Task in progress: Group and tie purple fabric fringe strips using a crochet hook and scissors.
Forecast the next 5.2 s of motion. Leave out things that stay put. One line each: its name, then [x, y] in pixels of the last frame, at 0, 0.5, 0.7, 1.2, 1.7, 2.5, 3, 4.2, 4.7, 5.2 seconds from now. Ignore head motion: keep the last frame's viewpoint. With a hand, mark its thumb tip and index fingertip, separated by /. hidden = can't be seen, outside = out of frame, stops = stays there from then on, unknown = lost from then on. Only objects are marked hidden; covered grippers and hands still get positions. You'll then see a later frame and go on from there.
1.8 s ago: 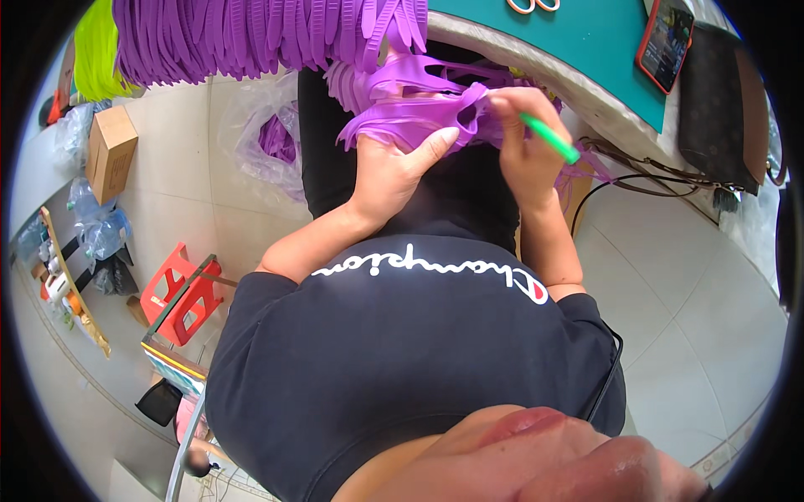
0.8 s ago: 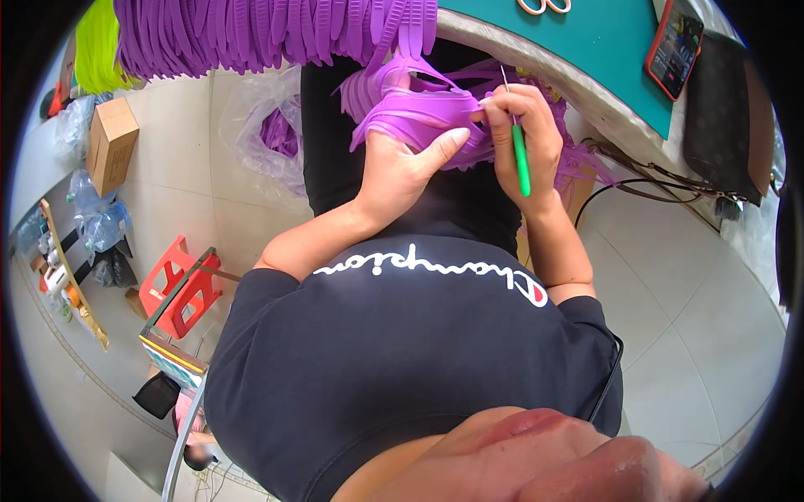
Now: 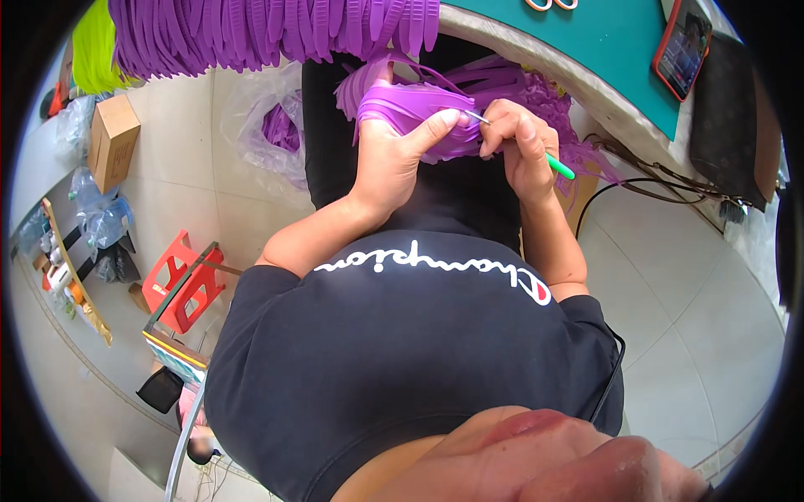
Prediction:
green-handled crochet hook: [534, 153] [577, 130] [535, 136] [559, 151] [706, 286] [545, 173] [526, 160] [542, 171] [534, 160] [542, 123]
bundle of purple strips: [418, 107] [424, 106] [422, 107] [424, 104] [448, 119] [426, 114] [423, 110] [417, 99] stops
left hand: [457, 113]/[430, 73] [455, 121]/[422, 68] [458, 123]/[439, 76] [467, 119]/[469, 104] [384, 92]/[387, 71] [463, 155]/[453, 101] [462, 156]/[446, 90] [445, 120]/[390, 50] [445, 124]/[414, 57] [444, 129]/[393, 46]
right hand: [528, 124]/[489, 149] [551, 101]/[539, 126] [467, 129]/[509, 129] [508, 117]/[543, 136] [728, 251]/[724, 252] [500, 160]/[500, 147] [477, 140]/[481, 132] [541, 151]/[497, 161] [525, 136]/[483, 153] [497, 92]/[501, 112]

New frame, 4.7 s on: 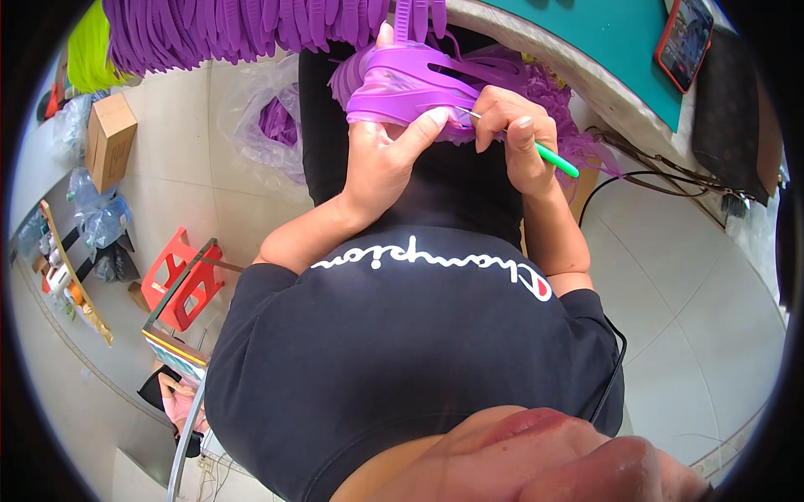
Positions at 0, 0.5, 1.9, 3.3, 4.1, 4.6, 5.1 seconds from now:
green-handled crochet hook: [536, 148] [544, 111] [557, 103] [524, 153] [527, 106] [531, 112] [543, 112]
bundle of purple strips: [412, 88] [416, 93] [432, 81] [426, 80] [424, 79] [425, 81] [439, 79]
left hand: [444, 112]/[412, 45] [443, 117]/[390, 34] [451, 111]/[443, 73] [440, 91]/[450, 79] [435, 90]/[441, 74] [445, 93]/[448, 80] [455, 95]/[461, 77]
right hand: [527, 123]/[483, 142] [498, 79]/[502, 100] [488, 86]/[532, 98] [505, 139]/[478, 123] [465, 92]/[488, 87] [469, 93]/[502, 95] [480, 86]/[516, 93]

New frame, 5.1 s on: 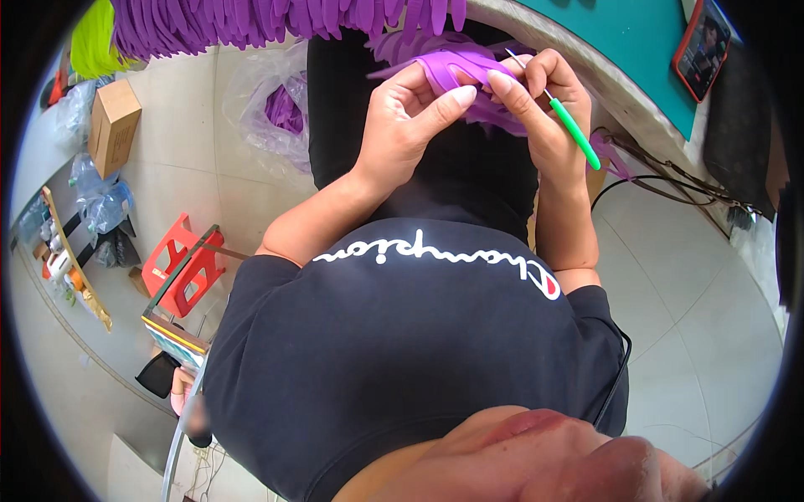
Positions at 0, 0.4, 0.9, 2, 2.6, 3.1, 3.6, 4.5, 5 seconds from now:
green-handled crochet hook: [560, 113] [548, 120] [574, 121] [560, 122] [555, 154] [663, 216] [675, 222] [609, 135] outside
bundle of purple strips: [455, 73] [449, 70] [474, 76] [461, 75] [458, 64] [488, 81] [456, 78] [497, 116] [481, 109]
left hand: [471, 90]/[477, 71] [460, 85]/[471, 70] [453, 97]/[453, 82] [476, 102]/[483, 94] [459, 85]/[477, 76] [405, 51]/[437, 46] [369, 58]/[390, 48] [479, 120]/[485, 117] [473, 107]/[489, 100]
right hand: [497, 82]/[534, 91] [484, 88]/[520, 98] [515, 89]/[550, 101] [503, 87]/[538, 103] [496, 114]/[537, 129] [664, 185]/[666, 194] [678, 184]/[679, 202] [562, 78]/[590, 92] outside

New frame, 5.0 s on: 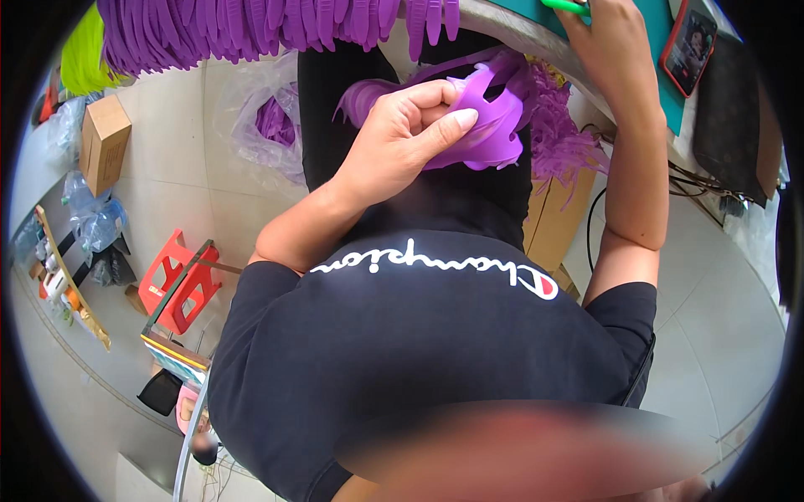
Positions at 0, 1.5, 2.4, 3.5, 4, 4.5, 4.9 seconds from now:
green-handled crochet hook: [565, 6] [587, 165] [646, 150] [557, 136] [549, 139] [545, 141] [656, 44]
pink-handled scissors: hidden [549, 123] [630, 106] [516, 123] [510, 125] [507, 127] [642, 41]
bundle of purple strips: [480, 119] [493, 115] [506, 111] [455, 111] [451, 113] [450, 112] [457, 117]
left hand: [472, 117]/[487, 109] [493, 121]/[498, 104] [482, 127]/[495, 112] [460, 139]/[462, 129] [457, 142]/[459, 133] [457, 142]/[458, 134] [447, 137]/[450, 130]
right hand: outside [579, 141]/[566, 108] [623, 119]/[628, 102] [559, 141]/[537, 101] [551, 136]/[530, 99] [550, 129]/[529, 97] [618, 57]/[622, 26]

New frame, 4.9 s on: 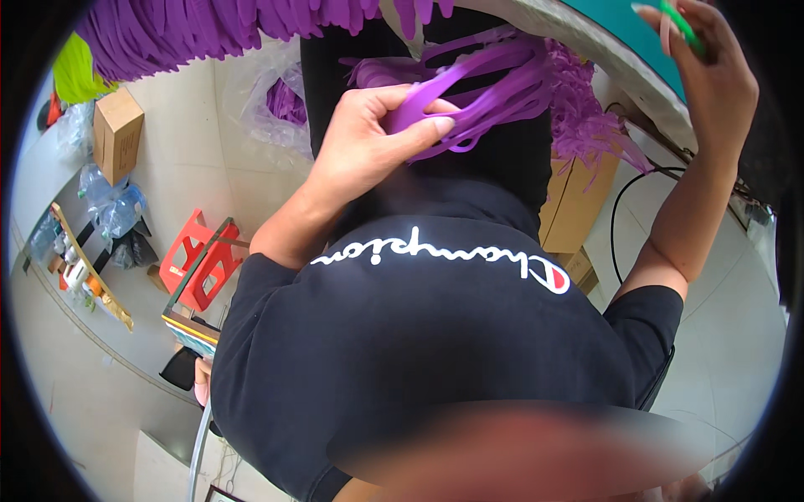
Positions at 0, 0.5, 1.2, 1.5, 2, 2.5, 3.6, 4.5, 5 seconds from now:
green-handled crochet hook: [680, 24] [563, 101] [541, 105] [621, 85] [727, 76] [746, 126] [675, 130] [763, 149] hidden
bundle of purple strips: [459, 100] [446, 92] [437, 114] [435, 110] [450, 97] [473, 112] [525, 142] [576, 28] [603, 40]
left hand: [447, 122]/[452, 114] [387, 121]/[389, 104] [353, 172]/[367, 160] [348, 158]/[353, 142] [318, 125]/[331, 131] [340, 116]/[351, 108] [396, 113]/[425, 94] outside [614, 27]/outside
right hand: [639, 35]/[642, 1] [562, 103]/[543, 57] [527, 116]/[526, 105] [390, 44]/[394, 41] [723, 68]/[726, 54] [734, 120]/[736, 89] [652, 143]/[655, 114] unknown

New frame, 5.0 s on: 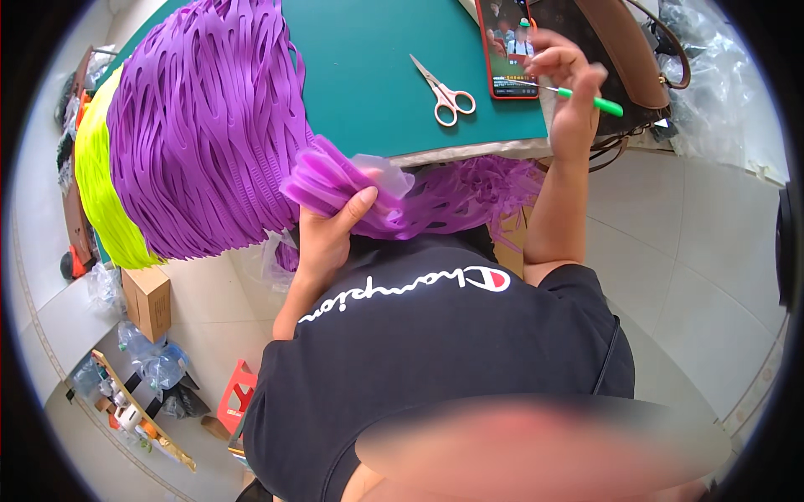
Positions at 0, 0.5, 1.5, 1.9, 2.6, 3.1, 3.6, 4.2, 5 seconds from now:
green-handled crochet hook: [578, 97] [446, 146] [425, 185] [635, 83] [425, 217] [409, 214] [415, 184] [603, 206] [399, 143]
bundle of purple strips: [371, 201] [361, 180] [366, 188] [402, 231] [349, 197] [345, 192] [346, 197] [361, 218] [380, 214]
left hand: [370, 191]/[363, 168] [368, 163]/[361, 145] [370, 172]/[362, 156] [407, 259]/[404, 245] [344, 164]/[347, 163] [347, 165]/[351, 168] [352, 181]/[346, 170] [327, 197]/[268, 159] [386, 202]/[378, 186]
right hand: [577, 64]/[534, 65] [411, 152]/[404, 145] [396, 162]/[397, 156] [594, 59]/[582, 51] [381, 196]/[374, 186] [383, 189]/[375, 181] [375, 184]/[400, 181] [589, 217]/[597, 202] [344, 154]/[381, 145]

